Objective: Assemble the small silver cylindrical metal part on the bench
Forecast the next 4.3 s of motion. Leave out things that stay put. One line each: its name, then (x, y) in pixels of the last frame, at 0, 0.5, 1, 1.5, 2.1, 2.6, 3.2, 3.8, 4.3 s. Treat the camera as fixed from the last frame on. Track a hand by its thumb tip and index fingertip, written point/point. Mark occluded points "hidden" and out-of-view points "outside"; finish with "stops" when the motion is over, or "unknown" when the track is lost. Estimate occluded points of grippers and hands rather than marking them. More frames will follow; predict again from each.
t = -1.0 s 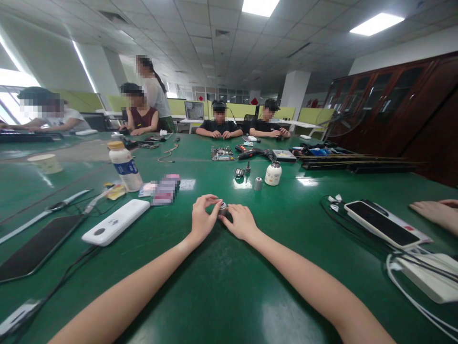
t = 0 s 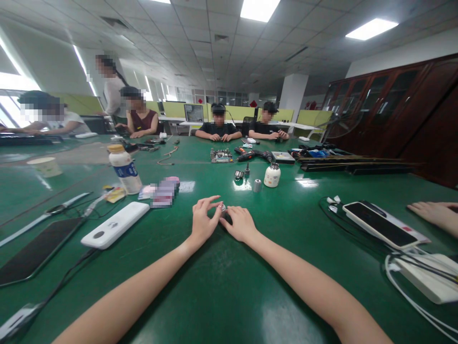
left hand: (220, 206)/(220, 198) (221, 207)/(222, 198) (222, 206)/(222, 202) (210, 207)/(207, 201) (221, 205)/(219, 203) (221, 207)/(220, 200) (221, 205)/(220, 200) (210, 206)/(208, 202) (223, 205)/(220, 202)

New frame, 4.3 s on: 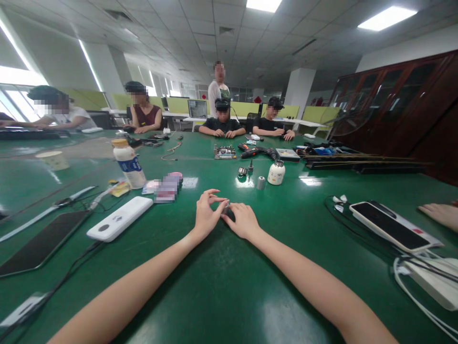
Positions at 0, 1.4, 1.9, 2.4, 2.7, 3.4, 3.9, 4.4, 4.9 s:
left hand: (226, 201)/(223, 199) (225, 201)/(221, 191) (211, 202)/(208, 193) (224, 200)/(223, 199) (220, 196)/(218, 196) (225, 202)/(223, 192) (212, 203)/(211, 200) (225, 200)/(221, 198) (220, 195)/(216, 192)

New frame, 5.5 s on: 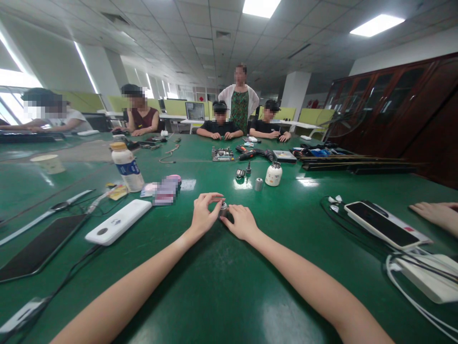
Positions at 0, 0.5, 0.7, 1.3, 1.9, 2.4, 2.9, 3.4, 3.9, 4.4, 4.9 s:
left hand: (220, 202)/(223, 198) (219, 200)/(221, 194) (217, 198)/(215, 192) (214, 203)/(212, 197) (220, 200)/(217, 197) (224, 204)/(216, 195) (221, 200)/(216, 196) (213, 202)/(209, 198) (224, 202)/(219, 197) (222, 198)/(216, 192) (219, 196)/(214, 194)

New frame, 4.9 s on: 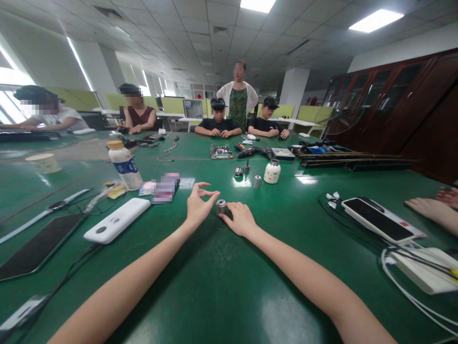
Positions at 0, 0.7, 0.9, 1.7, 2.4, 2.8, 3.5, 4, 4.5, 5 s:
left hand: (217, 194)/(212, 191) (219, 196)/(216, 195) (223, 200)/(221, 197) (222, 198)/(219, 191) (220, 196)/(215, 195) (224, 201)/(220, 199) (220, 195)/(215, 188) (217, 197)/(213, 190) (223, 199)/(218, 189) (224, 201)/(219, 190)

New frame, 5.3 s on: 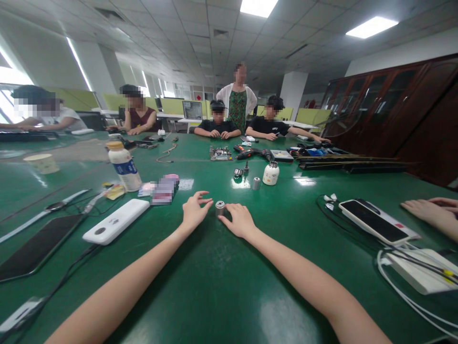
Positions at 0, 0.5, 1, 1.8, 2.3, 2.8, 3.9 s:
left hand: (213, 201)/(210, 195) (221, 200)/(218, 193) (223, 203)/(220, 196) (216, 196)/(212, 192) (214, 199)/(212, 194) (219, 200)/(219, 196) (212, 198)/(209, 194)

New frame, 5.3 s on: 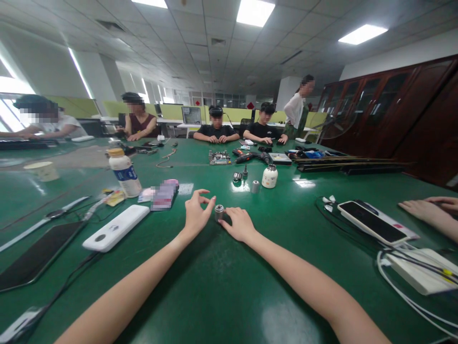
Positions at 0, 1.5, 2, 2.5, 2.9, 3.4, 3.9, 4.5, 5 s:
left hand: (215, 199)/(211, 193) (220, 205)/(219, 201) (216, 202)/(212, 194) (211, 208)/(208, 203) (215, 201)/(211, 197) (209, 195)/(202, 198) (221, 206)/(215, 199) (213, 211)/(211, 204) (222, 207)/(219, 198)

